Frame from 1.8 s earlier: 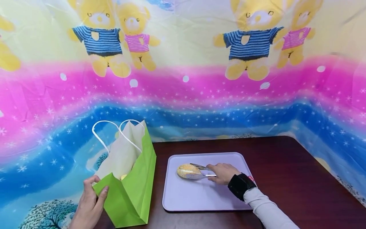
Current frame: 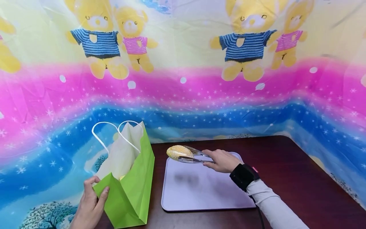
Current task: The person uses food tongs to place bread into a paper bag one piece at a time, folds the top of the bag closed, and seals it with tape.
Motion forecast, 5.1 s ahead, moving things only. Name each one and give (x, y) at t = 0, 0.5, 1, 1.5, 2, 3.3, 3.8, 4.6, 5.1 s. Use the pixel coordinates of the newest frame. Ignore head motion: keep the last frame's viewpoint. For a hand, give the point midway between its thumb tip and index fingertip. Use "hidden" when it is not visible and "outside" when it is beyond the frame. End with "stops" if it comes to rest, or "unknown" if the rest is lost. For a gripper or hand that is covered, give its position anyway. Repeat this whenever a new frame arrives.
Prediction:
oval bread roll: (180, 153) (175, 147) (170, 140) (161, 135) (152, 134) (125, 146) (125, 151) (125, 170) (125, 170)
metal food tongs: (197, 156) (194, 150) (189, 144) (182, 139) (173, 137) (148, 143) (146, 147) (151, 145) (176, 146)
right hand: (203, 160) (200, 154) (197, 147) (189, 143) (181, 140) (156, 143) (153, 147) (160, 146) (185, 149)

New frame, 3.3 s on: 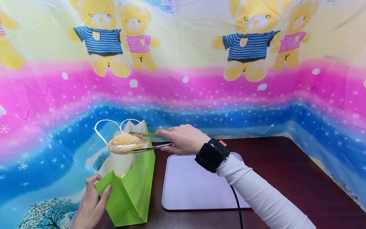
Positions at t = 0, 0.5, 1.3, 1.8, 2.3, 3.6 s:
oval bread roll: (127, 144) (127, 150) (126, 169) stops
metal food tongs: (150, 142) (148, 146) (153, 144) (178, 145) (225, 153) (265, 173)
right hand: (159, 142) (155, 146) (162, 144) (187, 148) (232, 159) (272, 179)

